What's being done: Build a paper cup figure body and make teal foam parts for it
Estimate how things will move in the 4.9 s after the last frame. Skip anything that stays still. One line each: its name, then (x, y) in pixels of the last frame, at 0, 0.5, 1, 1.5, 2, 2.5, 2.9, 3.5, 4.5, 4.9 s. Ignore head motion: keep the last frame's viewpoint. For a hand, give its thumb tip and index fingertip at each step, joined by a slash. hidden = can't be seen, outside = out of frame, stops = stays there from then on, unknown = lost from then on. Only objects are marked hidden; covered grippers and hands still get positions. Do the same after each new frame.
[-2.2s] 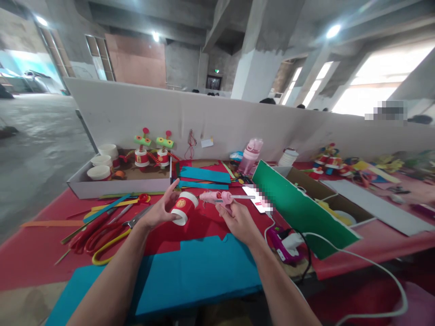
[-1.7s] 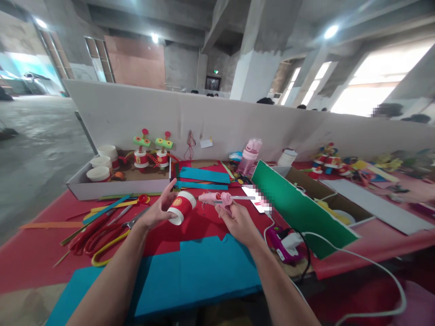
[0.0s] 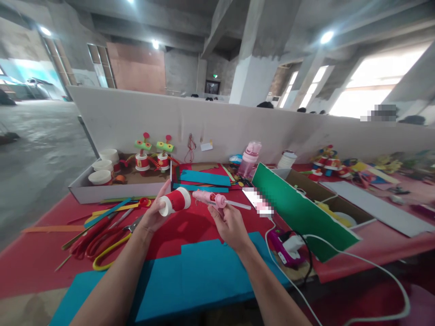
red and white paper cup: (175, 201) (174, 200) (173, 199) (172, 198) (166, 193) (168, 193) (167, 194) stops
pink hot glue gun: (211, 199) (211, 200) (211, 203) (210, 204) (208, 205) (203, 201) (203, 201) (201, 202) (199, 208) (199, 207)
left hand: (165, 201)/(169, 181) (165, 200)/(168, 181) (164, 199)/(168, 180) (161, 198)/(166, 180) (155, 193)/(164, 183) (156, 192)/(165, 185) (157, 192)/(166, 189) (156, 192)/(164, 191) stops
right hand: (210, 206)/(209, 207) (210, 208)/(208, 209) (210, 209)/(208, 209) (210, 211)/(208, 215) (207, 211)/(205, 214) (202, 207)/(200, 203) (202, 209)/(200, 209) (200, 210)/(199, 214) (197, 214)/(195, 213) (196, 216)/(196, 209)

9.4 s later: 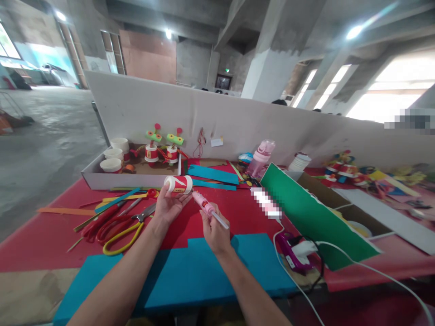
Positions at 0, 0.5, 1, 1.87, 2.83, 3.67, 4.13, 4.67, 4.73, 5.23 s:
red and white paper cup: (179, 185) (179, 185) (178, 186) (185, 188) (197, 195) (203, 196) (195, 200) (185, 195) stops
pink hot glue gun: (205, 204) (204, 206) (203, 207) (233, 203) (239, 207) stops
left hand: (171, 183)/(180, 180) (171, 182)/(181, 180) (170, 183)/(180, 181) (180, 187)/(175, 174) (185, 188)/(184, 179) (201, 213)/(203, 189) (194, 204)/(196, 187) (186, 198)/(183, 181) (187, 198)/(183, 180) (187, 194)/(183, 179)
right hand: (202, 211)/(203, 207) (202, 213)/(202, 208) (202, 213)/(202, 210) (234, 197)/(240, 202) (204, 192)/(206, 182) (211, 187)/(202, 191) (199, 192)/(201, 191) (214, 186)/(208, 193) (214, 186)/(208, 193) (210, 189)/(206, 193)

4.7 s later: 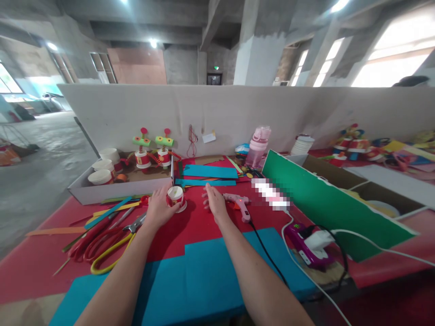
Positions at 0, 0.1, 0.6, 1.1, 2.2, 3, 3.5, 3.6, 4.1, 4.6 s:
red and white paper cup: (177, 198) (177, 198) (175, 197) (175, 198) (193, 199) stops
green coiled pipe cleaner: hidden hidden hidden hidden hidden hidden (175, 165) (178, 172) (176, 187) (175, 199)
left hand: (179, 201)/(174, 183) (180, 200)/(174, 182) (179, 197)/(173, 182) (179, 199)/(170, 182) (175, 205)/(179, 188) (184, 185)/(185, 189) (175, 169)/(177, 166) (175, 173)/(179, 167) (176, 190)/(179, 191) (171, 189)/(174, 190)
right hand: (207, 183)/(203, 192) (207, 183)/(203, 192) (203, 187)/(200, 193) (207, 188)/(204, 189) (189, 199)/(192, 183) (204, 189)/(204, 179) (207, 188)/(205, 181) stops

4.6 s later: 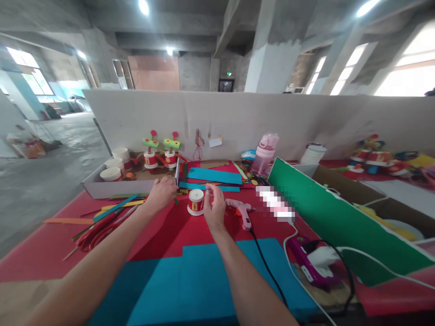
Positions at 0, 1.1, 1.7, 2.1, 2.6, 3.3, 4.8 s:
dark coiled pipe cleaner: hidden hidden (186, 172) (195, 193) (186, 193) (182, 198) (185, 199)
right hand: (209, 191)/(206, 186) (206, 195)/(199, 192) (200, 194)/(203, 183) (194, 196)/(195, 188) (190, 197)/(189, 192) (187, 200)/(187, 196) (188, 198)/(188, 197)

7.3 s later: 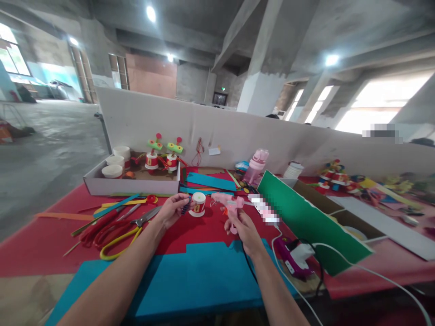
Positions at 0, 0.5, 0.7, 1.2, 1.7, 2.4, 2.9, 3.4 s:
pink hot glue gun: (230, 205) (215, 203) stops
right hand: (228, 210)/(225, 212) (214, 211)/(211, 216) (213, 211)/(210, 214) (213, 211)/(211, 214) (213, 212)/(211, 213) (214, 211)/(213, 216) (214, 211)/(213, 214) (213, 211)/(212, 212)

